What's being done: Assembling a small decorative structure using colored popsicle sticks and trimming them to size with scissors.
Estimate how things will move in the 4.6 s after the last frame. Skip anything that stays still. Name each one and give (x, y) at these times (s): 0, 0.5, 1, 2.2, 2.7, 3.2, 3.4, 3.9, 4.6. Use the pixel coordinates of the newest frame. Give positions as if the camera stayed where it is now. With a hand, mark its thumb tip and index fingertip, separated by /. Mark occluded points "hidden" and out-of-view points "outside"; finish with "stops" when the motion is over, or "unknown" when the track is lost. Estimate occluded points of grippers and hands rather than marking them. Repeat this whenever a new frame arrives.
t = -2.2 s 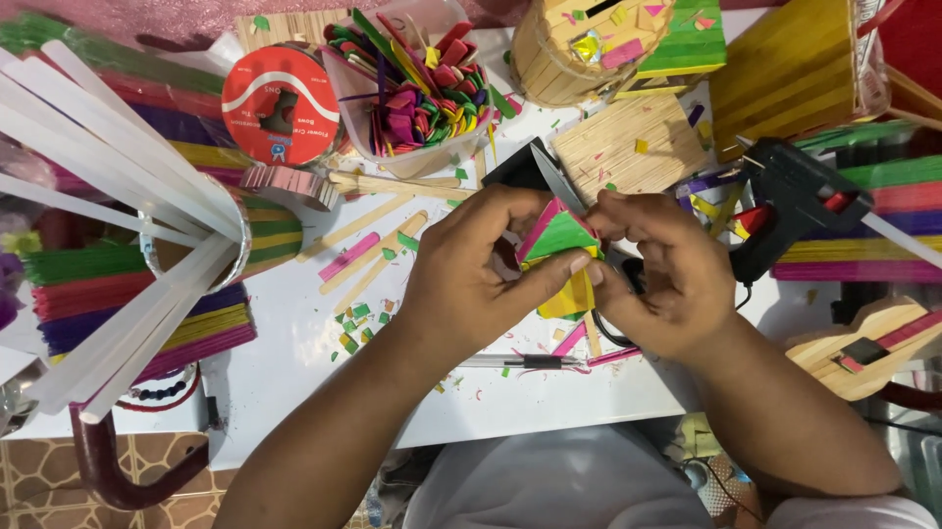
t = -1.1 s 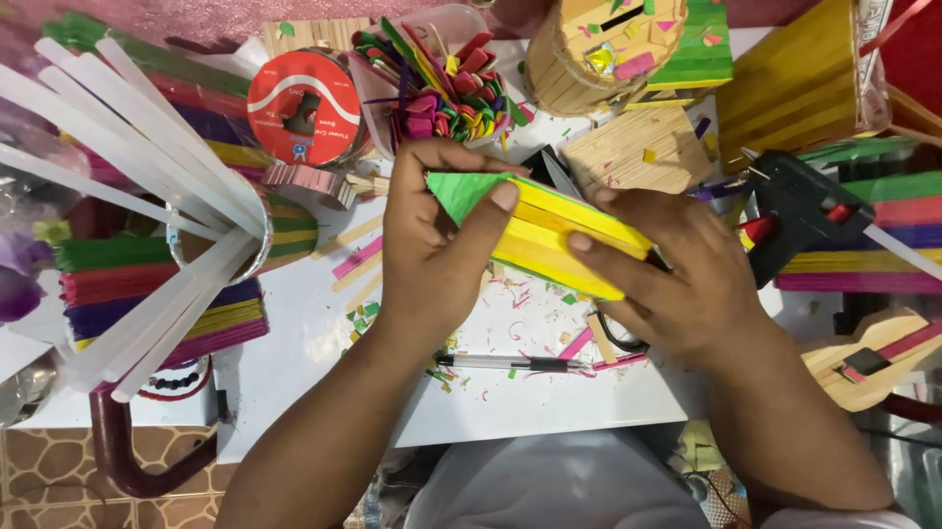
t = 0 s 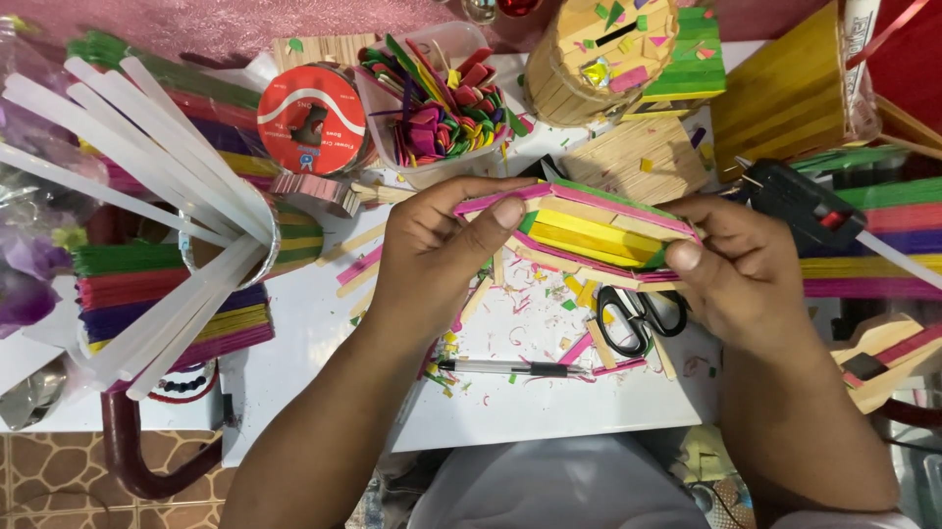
colorful popsicle stick boat: (583, 234) (582, 220) (588, 224) (579, 241) (574, 227) (568, 240) (571, 246) (571, 246) (553, 216)
left hand: (517, 206)/(530, 186) (510, 198)/(517, 178) (525, 218)/(537, 191) (535, 213)/(541, 200) (520, 204)/(521, 191) (538, 222)/(528, 221) (538, 224)/(525, 228) (521, 210)/(503, 229) (504, 222)/(486, 212)
right hand: (676, 250)/(652, 223) (691, 241)/(669, 185) (654, 239)/(658, 186) (660, 219)/(677, 215) (689, 225)/(708, 208) (632, 231)/(634, 231) (617, 236)/(645, 222) (721, 205)/(733, 210) (627, 250)/(624, 211)

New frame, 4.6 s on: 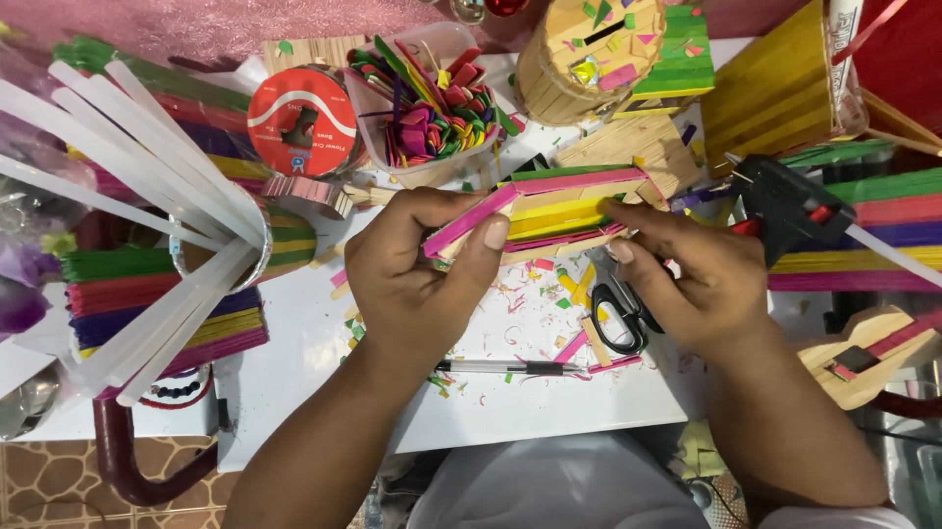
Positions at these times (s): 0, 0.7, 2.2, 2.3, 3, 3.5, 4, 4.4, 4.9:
colorful popsicle stick boat: (545, 215) (554, 215) (589, 228) (584, 238) (548, 260) (554, 285) (566, 311) (566, 334) (575, 323)
left hand: (495, 222)/(477, 212) (491, 219)/(477, 217) (527, 223)/(507, 218) (525, 225)/(509, 219) (564, 277)/(539, 217) (579, 308)/(574, 270) (604, 345)/(594, 294) (606, 361)/(608, 326) (613, 360)/(611, 314)
right hand: (619, 247)/(615, 209) (639, 250)/(638, 240) (666, 249)/(708, 194) (655, 236)/(662, 191) (596, 282)/(600, 245) (597, 302)/(599, 262) (605, 324)/(612, 283) (596, 339)/(613, 314) (602, 347)/(621, 312)

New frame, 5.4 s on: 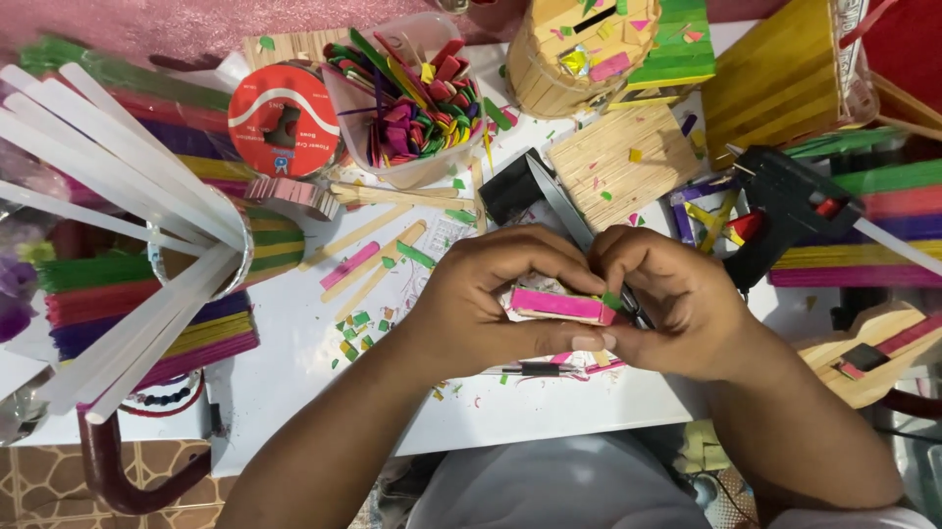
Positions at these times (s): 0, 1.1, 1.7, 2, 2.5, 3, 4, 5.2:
colorful popsicle stick boat: (564, 304) (483, 245) (478, 233) (484, 249) (480, 258) (530, 295) (545, 332) (537, 343)
metal utility knife: hidden hidden (600, 292) (608, 286) (645, 251) (623, 289) (609, 320) (611, 327)
black-handled scissors: (621, 291) (598, 282) (558, 312) stops
left hand: (597, 343)/(594, 287) (510, 257)/(491, 218) (487, 243)/(480, 213) (526, 282)/(502, 223) (498, 255)/(496, 178) (554, 287)/(569, 197) (566, 313)/(592, 202) (556, 322)/(603, 212)
right hand: (600, 330)/(613, 297) (604, 268)/(605, 259) (615, 304)/(625, 279) (624, 306)/(638, 284) (687, 290)/(684, 269) (619, 310)/(628, 266) (618, 337)/(624, 295) (621, 341)/(630, 300)

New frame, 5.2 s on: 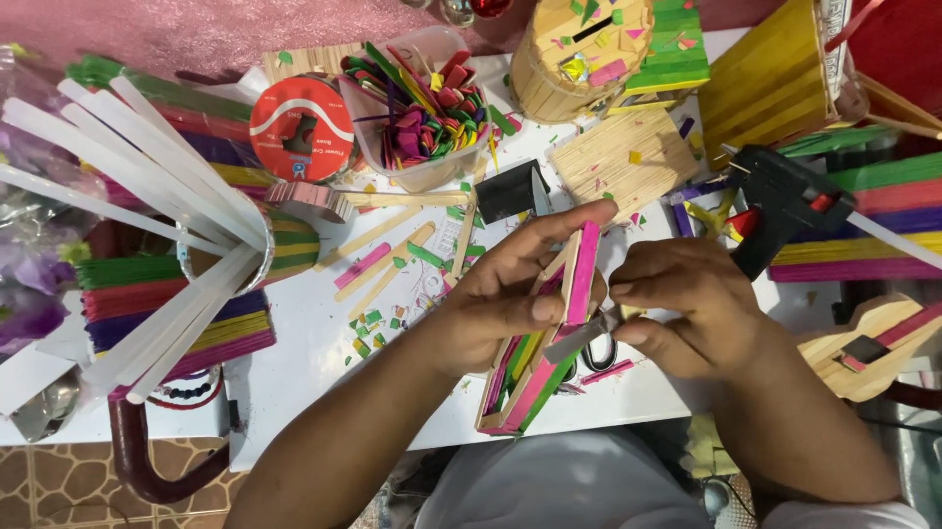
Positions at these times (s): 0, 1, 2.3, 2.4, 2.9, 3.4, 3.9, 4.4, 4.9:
colorful popsicle stick boat: (542, 332) (542, 335) (556, 282) (555, 283) (605, 243) (598, 265) (596, 272) (621, 238) (619, 241)
metal utility knife: (612, 317) (641, 276) (659, 304) (658, 307) (712, 214) (700, 238) (700, 245) (758, 218) (770, 223)
left hand: (558, 309)/(602, 208) (556, 313)/(602, 218) (588, 312)/(584, 227) (588, 313)/(585, 264) (619, 344)/(634, 355) (586, 276)/(577, 202) (585, 273)/(573, 203) (573, 263)/(575, 208) (567, 256)/(569, 212)
right hand: (622, 331)/(630, 291) (641, 289)/(640, 278) (590, 304)/(596, 263) (593, 306)/(598, 264) (685, 221)/(651, 160) (633, 254)/(627, 183) (632, 255)/(630, 191) (683, 206)/(700, 177) (685, 208)/(701, 183)

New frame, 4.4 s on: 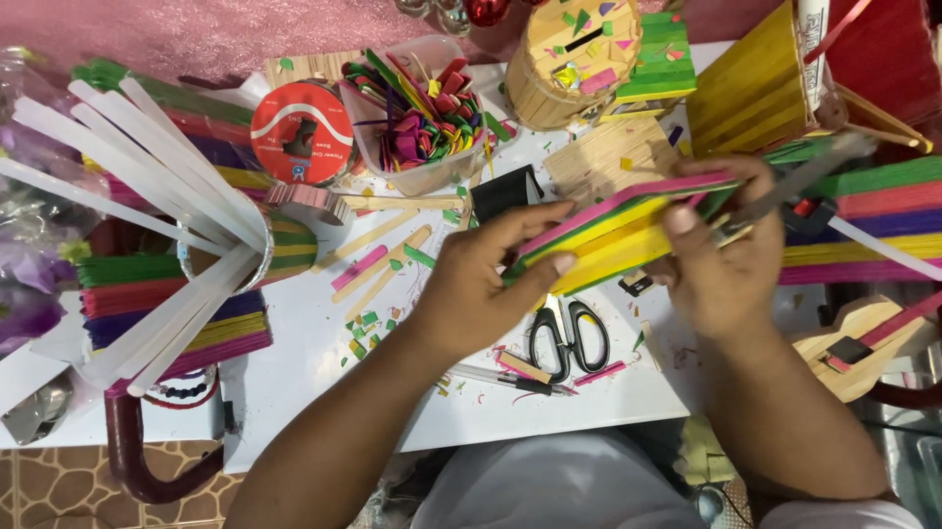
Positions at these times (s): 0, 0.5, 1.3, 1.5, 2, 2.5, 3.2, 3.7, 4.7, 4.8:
colorful popsicle stick boat: (612, 238) (610, 241) (600, 205) (591, 203) (568, 193) (597, 212) (597, 239) (568, 279) (553, 244) (550, 243)
metal utility knife: (742, 219) (754, 224) (758, 213) (749, 210) (739, 229) (775, 248) (745, 244) (669, 256) (688, 248) (643, 262)
left hand: (567, 262)/(568, 209) (560, 254)/(562, 212) (530, 239)/(494, 165) (523, 226)/(492, 164) (477, 188)/(441, 128) (496, 220)/(459, 173) (528, 239)/(545, 218) (557, 265)/(570, 247) (551, 267)/(553, 216) (551, 266)/(546, 217)
right hand: (671, 207)/(687, 180) (673, 210)/(688, 187) (705, 189)/(706, 180) (685, 195)/(692, 182) (683, 237)/(665, 172) (720, 253)/(708, 197) (653, 233)/(663, 215) (599, 264)/(601, 244) (708, 261)/(652, 192) (646, 272)/(644, 185)

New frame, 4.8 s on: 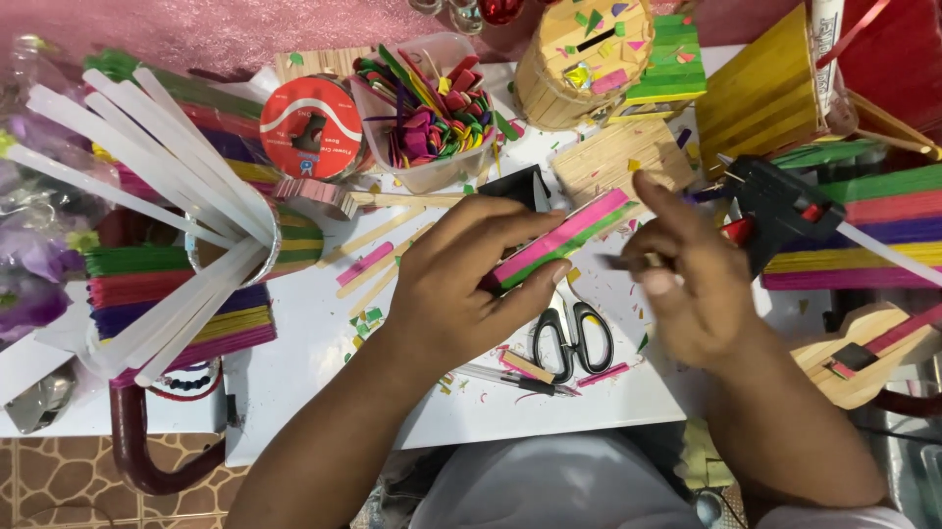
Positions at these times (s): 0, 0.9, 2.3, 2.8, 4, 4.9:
colorful popsicle stick boat: (559, 242) (569, 247) (566, 272) (546, 284) (550, 268) (548, 256)
metal utility knife: (651, 263) (627, 264) (685, 259) (632, 276) (612, 285) (608, 269)
left hand: (560, 266)/(555, 216) (573, 275)/(564, 224) (550, 245)/(558, 209) (580, 278)/(574, 231) (565, 298)/(586, 233) (581, 275)/(570, 210)
right hand: (653, 274)/(653, 186) (616, 273)/(639, 192) (622, 261)/(632, 234) (640, 301)/(601, 235) (616, 298)/(597, 257) (617, 284)/(599, 241)

